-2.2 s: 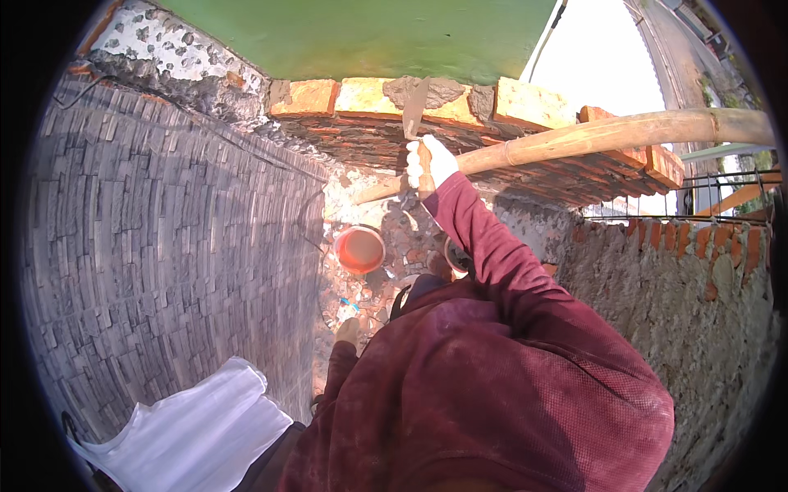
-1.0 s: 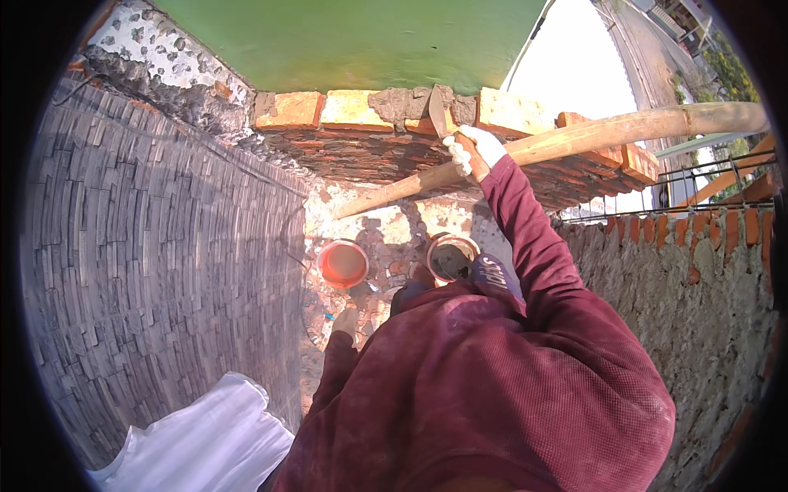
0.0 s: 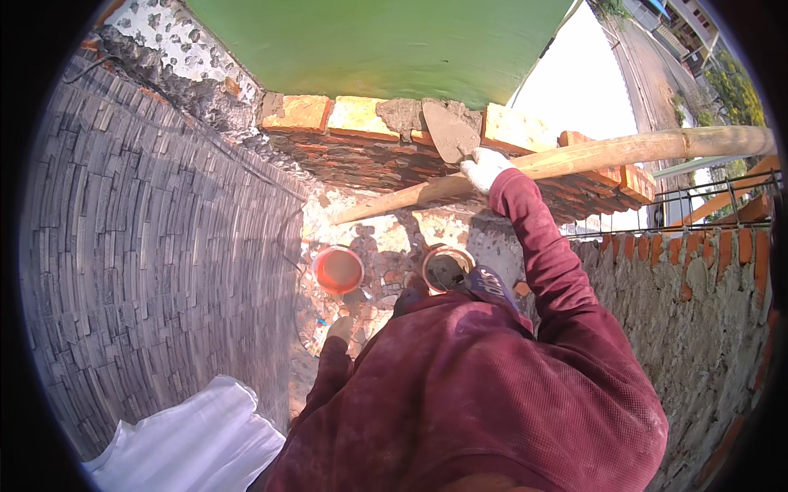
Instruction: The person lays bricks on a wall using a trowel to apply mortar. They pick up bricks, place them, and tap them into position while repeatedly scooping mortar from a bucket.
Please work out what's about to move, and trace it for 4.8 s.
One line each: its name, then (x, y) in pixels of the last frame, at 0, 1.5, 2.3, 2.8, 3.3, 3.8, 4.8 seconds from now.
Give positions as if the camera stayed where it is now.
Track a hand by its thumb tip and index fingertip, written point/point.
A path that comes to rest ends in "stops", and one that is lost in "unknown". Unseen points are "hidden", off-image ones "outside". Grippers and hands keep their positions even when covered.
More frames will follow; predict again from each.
trowel with wooden handle: (452, 135) (460, 134) (441, 138) (428, 130) (468, 180) (462, 263) (476, 280)
left hand: (350, 316)/(352, 317) (361, 305)/(367, 307) (350, 302)/(356, 305) (367, 319)/(371, 321) (398, 323)/(402, 325) (471, 333)/(445, 323) (439, 271)/(442, 273)
right hand: (464, 164)/(471, 168) (463, 153)/(465, 160) (445, 146)/(436, 154) (435, 138)/(431, 146) (490, 223)/(493, 210) (483, 264)/(483, 260) (482, 286)/(482, 285)

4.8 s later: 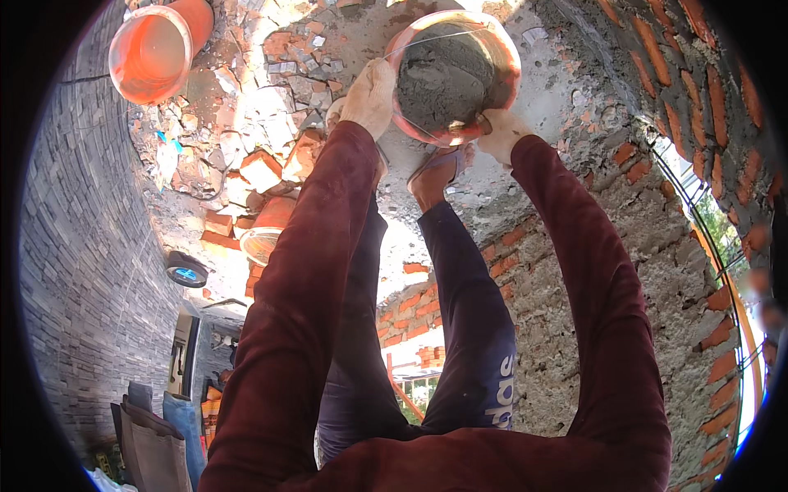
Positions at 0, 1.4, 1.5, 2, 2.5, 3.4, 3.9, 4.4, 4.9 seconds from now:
left hand: (387, 64)/(397, 66) (263, 267)/(273, 255) (246, 276)/(257, 263) (132, 242)/(157, 218) (88, 225)/(115, 205) (121, 142)/(139, 152) (141, 159)/(139, 151) (141, 161)/(162, 146) (118, 160)/(137, 152)

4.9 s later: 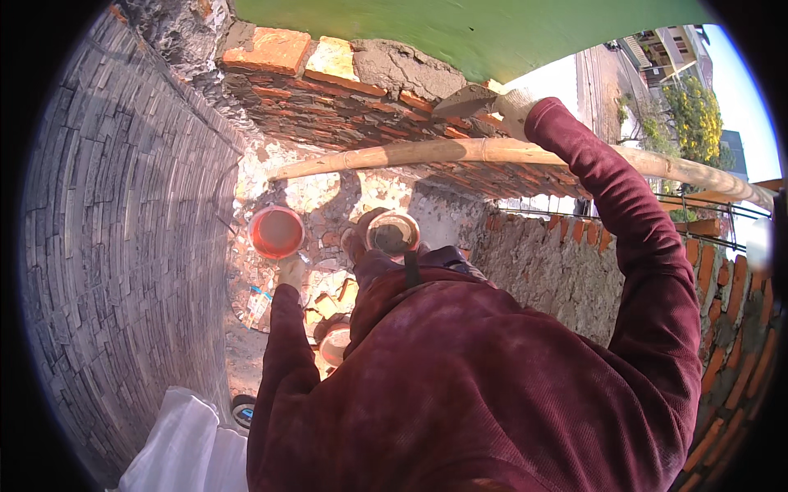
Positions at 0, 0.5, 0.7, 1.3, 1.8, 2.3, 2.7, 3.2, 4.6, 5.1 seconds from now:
trowel with wooden handle: (468, 103) (361, 50) (370, 39) (465, 221) (421, 240) (399, 220) (402, 245) (400, 243) (468, 120) (402, 78)
left hand: (302, 260)/(305, 262) (321, 270)/(327, 273) (309, 287)/(314, 289) (333, 283)/(336, 290) (419, 331)/(393, 317) (416, 327)/(404, 322) (413, 333)/(404, 326) (407, 326)/(401, 319) (299, 241)/(301, 242) (281, 254)/(281, 255)
right hand: (500, 118)/(501, 114) (411, 45)/(417, 39) (398, 47)/(412, 56) (475, 241)/(474, 230) (433, 261)/(433, 257) (412, 222)/(413, 220) (412, 253)/(412, 250) (427, 262)/(420, 259) (464, 143)/(460, 152) (400, 88)/(384, 97)

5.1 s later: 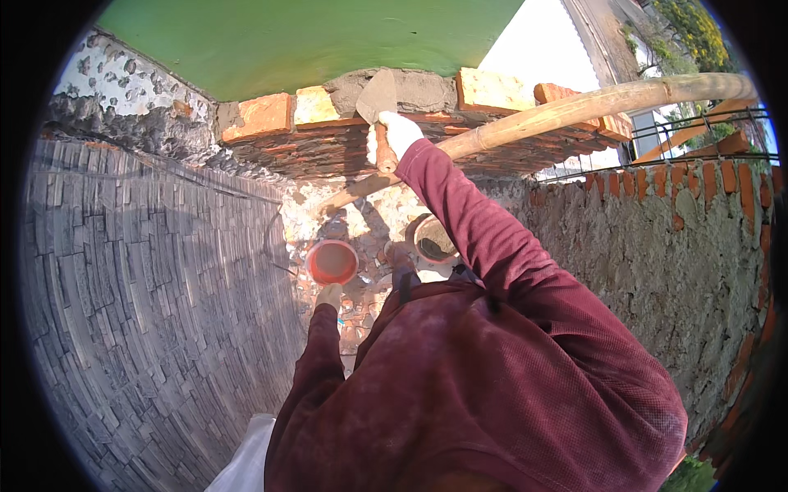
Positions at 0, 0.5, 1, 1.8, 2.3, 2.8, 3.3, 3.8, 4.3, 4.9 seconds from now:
trowel with wooden handle: (378, 102) (394, 133) (414, 136) (365, 132) (418, 122) (377, 110) (320, 119) (388, 154) (454, 199) (474, 243)
left hand: (336, 284)/(338, 284) (331, 289)/(331, 286) (306, 304)/(304, 302) (316, 338)/(319, 336) (346, 327)/(350, 329) (353, 301)/(356, 301) (356, 315)/(361, 316) (374, 311)/(374, 311) (466, 335)/(466, 335) (496, 376)/(493, 379)
right hand: (380, 112)/(369, 126) (395, 177)/(402, 177) (396, 165)/(392, 167) (349, 147)/(335, 154) (418, 162)/(418, 170) (382, 120)/(372, 133) (325, 131)/(323, 147) (414, 185)/(416, 190) (488, 218)/(491, 210) (496, 259)/(501, 256)

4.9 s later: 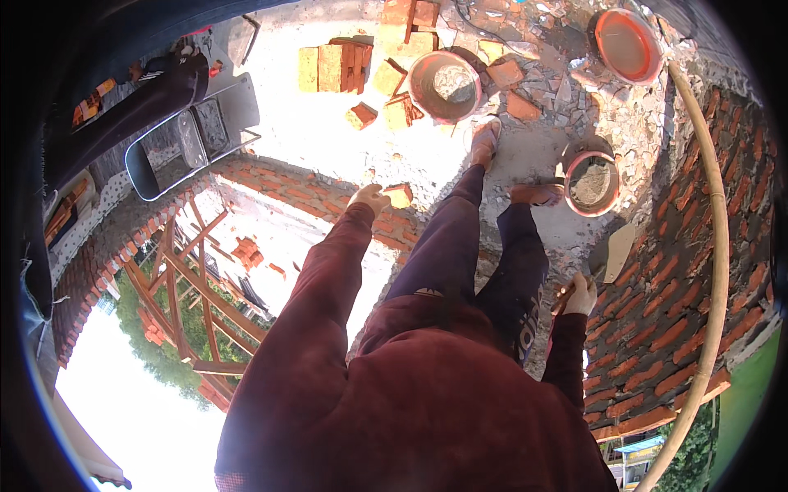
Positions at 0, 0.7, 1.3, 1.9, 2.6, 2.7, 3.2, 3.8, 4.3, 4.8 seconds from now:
trowel with wooden handle: (611, 256) (555, 169) (547, 171) (558, 282) (565, 309) (564, 320) (536, 320) (577, 405) (736, 411) (748, 372)
orange clay brick: (396, 16) (396, 16) (396, 16) (501, 130) (761, 354) (759, 357) (748, 326) (747, 317) stops
left hand: (388, 197)/(379, 187) (374, 114)/(349, 101) (409, 29)/(368, 9) (450, 105)/(518, 103) unknown
right hand: (579, 273)/(577, 277) (528, 210)/(534, 212) (508, 208)/(517, 204) (514, 306)/(521, 305) (535, 310)/(535, 309) (536, 317)/(536, 316) (517, 308)/(509, 308) (568, 386)/(560, 390) (706, 422)/(712, 432) (716, 390)/(725, 396)

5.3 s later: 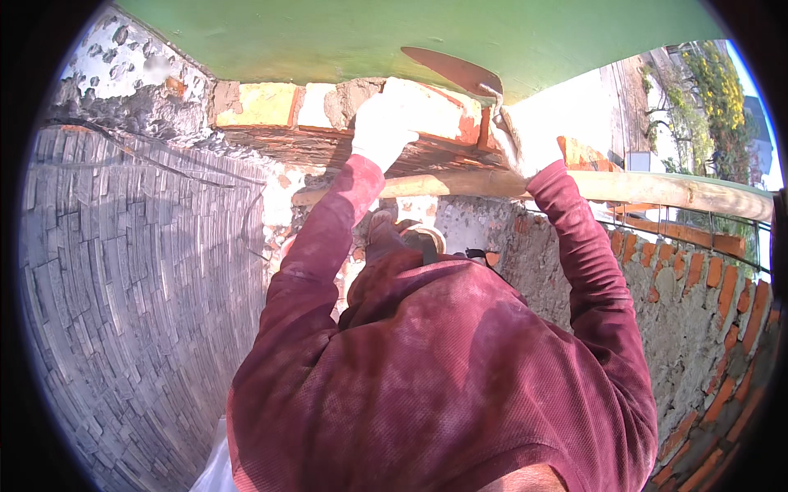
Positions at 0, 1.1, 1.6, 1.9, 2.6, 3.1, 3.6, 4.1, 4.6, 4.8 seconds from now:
trowel with wooden handle: (461, 73) (418, 95) (454, 76) (453, 75) (466, 51) (448, 88) (472, 72) (496, 178) (484, 177) (485, 175)
left hand: (411, 125)/(412, 110) (402, 131)/(406, 122) (399, 130)/(404, 120) (402, 127)/(400, 122) (394, 128)/(401, 121) (403, 127)/(405, 120) (393, 130)/(390, 124) (416, 141)/(442, 101) (407, 144)/(432, 101) (406, 142)/(432, 101)
right hand: (497, 132)/(501, 112) (456, 140)/(463, 114) (492, 141)/(497, 121) (490, 133)/(495, 118) (490, 108)/(487, 93) (485, 125)/(489, 114) (506, 128)/(513, 111) (482, 241)/(487, 229) (474, 240)/(481, 232) (476, 233)/(482, 224)

